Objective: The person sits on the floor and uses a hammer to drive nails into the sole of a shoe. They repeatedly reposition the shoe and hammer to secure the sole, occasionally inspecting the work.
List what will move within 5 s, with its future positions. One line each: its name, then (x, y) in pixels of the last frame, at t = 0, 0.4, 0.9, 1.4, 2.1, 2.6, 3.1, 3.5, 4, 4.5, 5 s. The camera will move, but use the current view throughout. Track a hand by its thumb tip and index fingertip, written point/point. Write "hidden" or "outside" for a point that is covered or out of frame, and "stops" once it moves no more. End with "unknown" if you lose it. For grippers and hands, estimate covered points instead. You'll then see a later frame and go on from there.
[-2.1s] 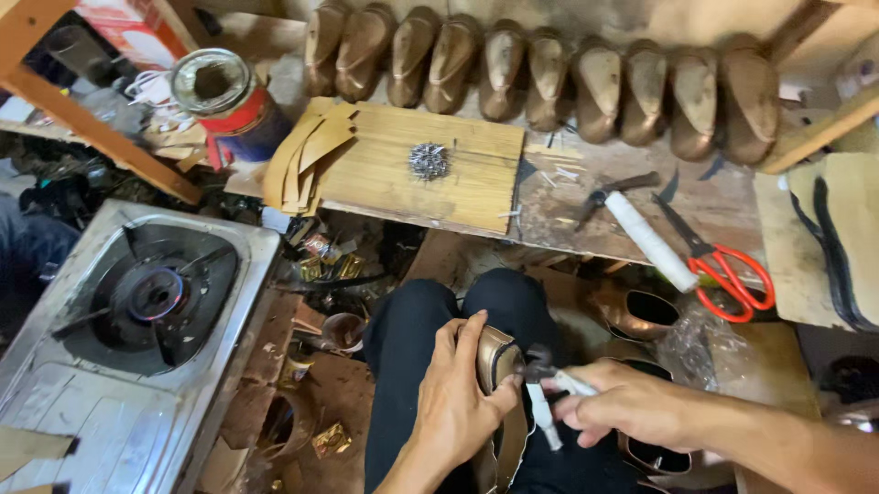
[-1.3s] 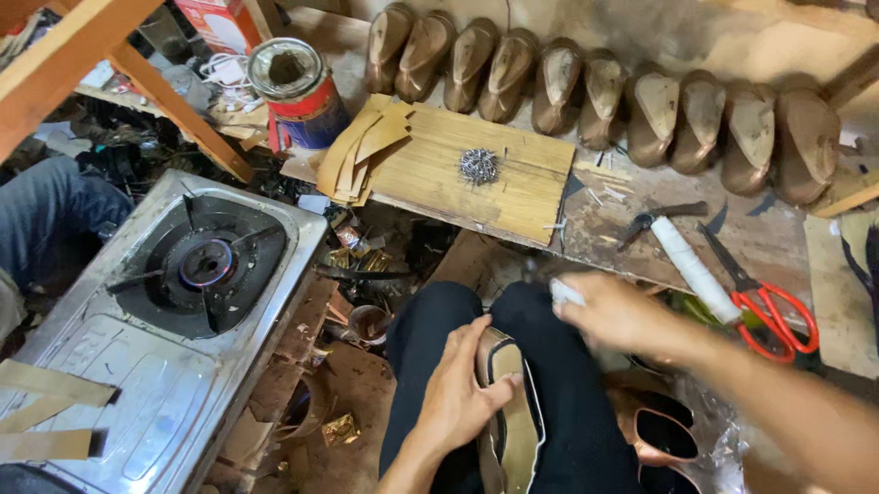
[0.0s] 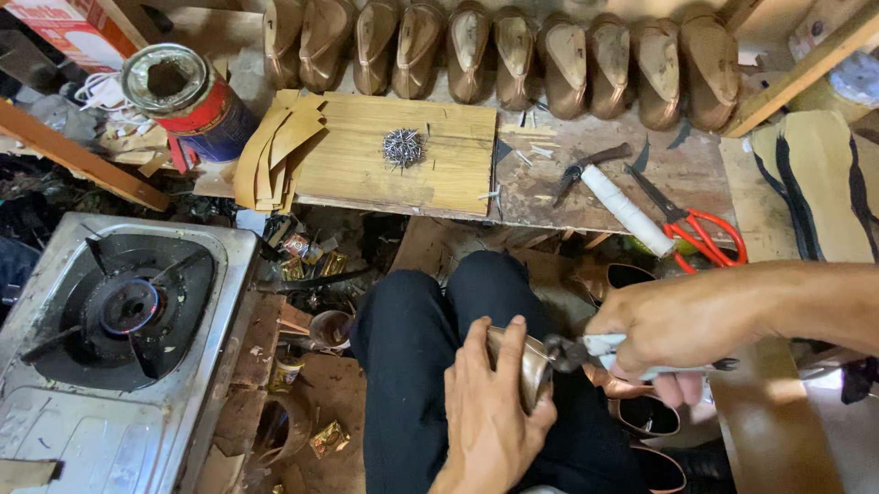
bronze shoe on a last: (527, 381) (468, 373) (464, 377) (458, 399) (464, 400) (460, 400) (487, 413) (487, 434) (487, 457) (496, 484) (463, 404)
lasting pincers with white-wrapped handles: (596, 351) (509, 336) (490, 346) (514, 405) hidden hidden hidden hidden hidden (556, 446) (560, 458)
left hand: (544, 396)/(515, 319) (472, 348)/(438, 284) (467, 346)/(442, 285) (442, 359)/(433, 317) (462, 373)/(439, 317) (441, 370)/(437, 315) (489, 447)/(460, 344) (502, 457)/(466, 359) (442, 458)/(437, 413) (482, 493)/(477, 473) (447, 394)/(435, 335)
right hand: (620, 373)/(623, 389) (505, 354)/(495, 323) (480, 354)/(485, 328) (523, 413)/(497, 394) (516, 459)/(500, 414) (500, 454)/(480, 418) (507, 443)/(493, 358) (501, 443)/(494, 387) (543, 476)/(528, 444) outside/(541, 485) (510, 422)/(498, 397)

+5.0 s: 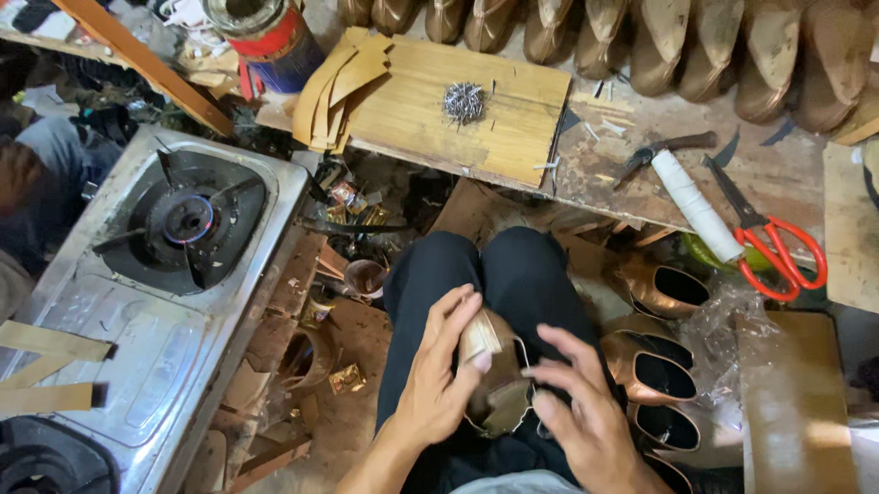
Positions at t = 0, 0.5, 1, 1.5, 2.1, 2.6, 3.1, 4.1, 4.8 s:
bronze shoe on a last: (496, 373) (487, 359) (522, 362) (530, 359) (513, 348) (485, 353) (503, 355) (514, 355) (511, 357)
lasting pincers with white-wrapped handles: (579, 445) (579, 454) (576, 378) (586, 365) (558, 346) (580, 453) stops
left hand: (481, 361)/(477, 302) (506, 388)/(463, 277) (553, 432)/(507, 295) (568, 421)/(518, 292) (546, 382)/(502, 276) (462, 308)/(457, 273) (485, 322)/(488, 270) (527, 365)/(497, 271) (521, 351)/(495, 275)
right hand: (540, 400)/(530, 374) (590, 475)/(570, 414) (584, 405)/(554, 371) (585, 383)/(562, 333) (548, 350)/(545, 329) (562, 432)/(553, 390) (532, 344)/(533, 370) (522, 333)/(556, 331) (526, 324)/(527, 298)

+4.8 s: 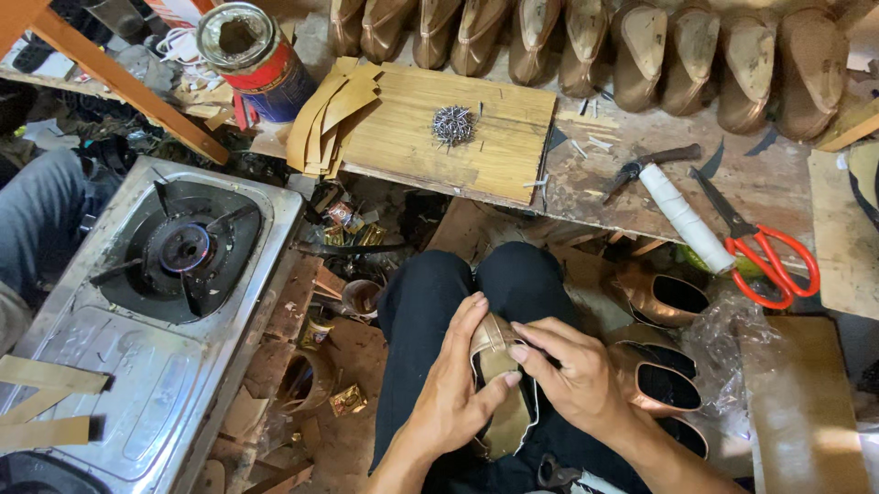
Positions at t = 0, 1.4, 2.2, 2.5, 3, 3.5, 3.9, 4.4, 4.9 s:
bronze shoe on a last: (500, 384) (522, 492) (479, 302) (484, 296) stops
lasting pincers with white-wrapped handles: (581, 479) (581, 479) (581, 479) (577, 479) (555, 418) (493, 361) (499, 356) (506, 369) (518, 340)
left hand: (510, 378)/(481, 301) outside/(511, 459) (429, 317)/(387, 292) (458, 337)/(436, 298) (462, 333)/(456, 293) (462, 342)/(456, 302) (463, 343)/(460, 301) (468, 325)/(477, 287) (465, 339)/(480, 295)
right hand: (514, 349)/(515, 323) outside/(544, 468) (582, 440)/(580, 395) (600, 479)/(577, 443) (556, 437)/(549, 413) (498, 378)/(488, 333) (507, 378)/(506, 331) (500, 373)/(494, 350) (531, 366)/(520, 311)

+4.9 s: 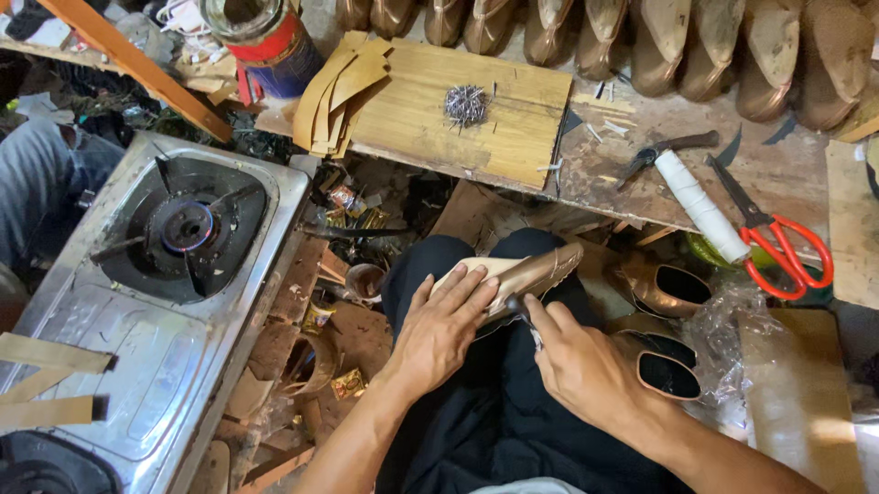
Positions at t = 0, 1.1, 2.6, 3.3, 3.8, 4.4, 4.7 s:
bronze shoe on a last: (503, 284) (517, 278) (517, 285) (510, 279) (490, 277) (489, 285) (484, 283)
lasting pincers with white-wrapped handles: (532, 327) (570, 319) (619, 316) (548, 291) (538, 279) (502, 350) (474, 333)
left hand: (476, 325)/(493, 281) (499, 312)/(513, 265) (519, 290)/(527, 238) (508, 294)/(517, 232) (431, 292)/(437, 267) (446, 334)/(452, 301) (429, 318)/(434, 296)
right hand: (543, 352)/(533, 297) (565, 332)/(555, 292) (580, 308)/(575, 290) (544, 298)/(556, 298) (533, 290)/(542, 286) (505, 364)/(491, 328) (481, 348)/(470, 314)

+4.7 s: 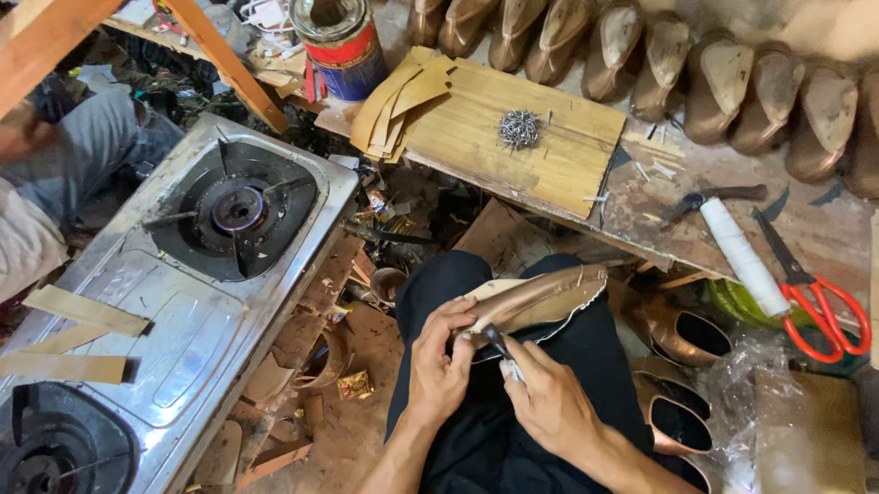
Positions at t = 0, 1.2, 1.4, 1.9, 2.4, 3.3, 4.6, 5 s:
bronze shoe on a last: (522, 310) (532, 306) (534, 306) (535, 311) (538, 311) (562, 275) (516, 295) (520, 297)
lasting pincers with white-wrapped handles: (507, 358) (558, 360) (540, 342) (564, 328) (622, 325) (638, 351) (518, 337) (522, 345)
left hand: (463, 336)/(470, 315) (466, 332)/(475, 320) (467, 331)/(475, 322) (465, 323)/(476, 314) (468, 318)/(479, 312) (530, 265)/(510, 216) (479, 323)/(492, 289) (508, 304)/(514, 277)
right hand: (510, 373)/(502, 338) (539, 361)/(543, 343) (537, 358)/(544, 346) (564, 348)/(573, 348) (604, 324)/(597, 326) (633, 350)/(619, 329) (520, 351)/(521, 336) (528, 368)/(533, 346)

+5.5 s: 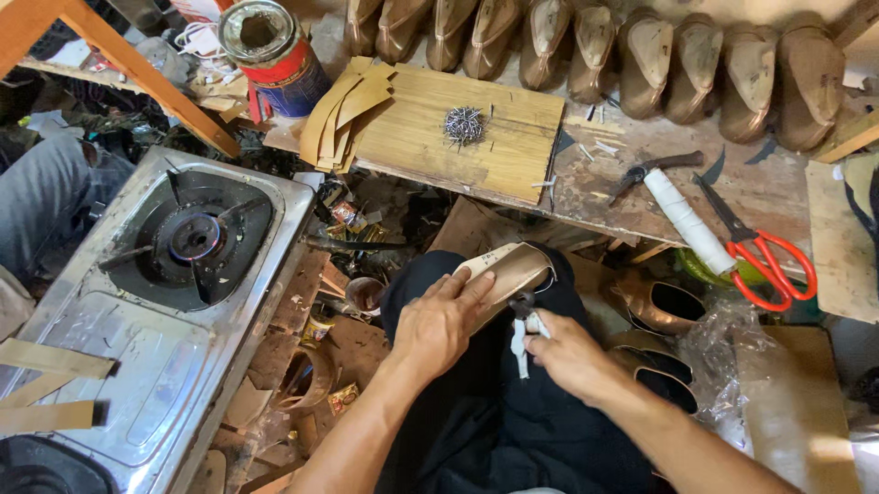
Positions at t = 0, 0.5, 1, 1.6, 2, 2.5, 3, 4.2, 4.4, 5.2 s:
lasting pincers with white-wrapped handles: (525, 327) (523, 306) (548, 310) (548, 295) (573, 288) (538, 302) (479, 367) (501, 322) (514, 337) (491, 354)
left hand: (479, 307)/(489, 274) (487, 291)/(489, 261) (493, 297)/(495, 259) (505, 285)/(496, 259) (496, 285)/(489, 246) (485, 293)/(478, 254) (439, 343)/(438, 309) (453, 329)/(454, 271) (454, 328)/(450, 268) (447, 336)/(453, 267)
right hand: (525, 340)/(517, 331) (545, 331)/(538, 290) (550, 318)/(542, 312) (565, 322)/(557, 282) (564, 300)/(564, 270) (537, 319)/(548, 324) (486, 381)/(470, 370) (499, 337)/(506, 330) (495, 342)/(502, 332) (477, 353)/(483, 336)

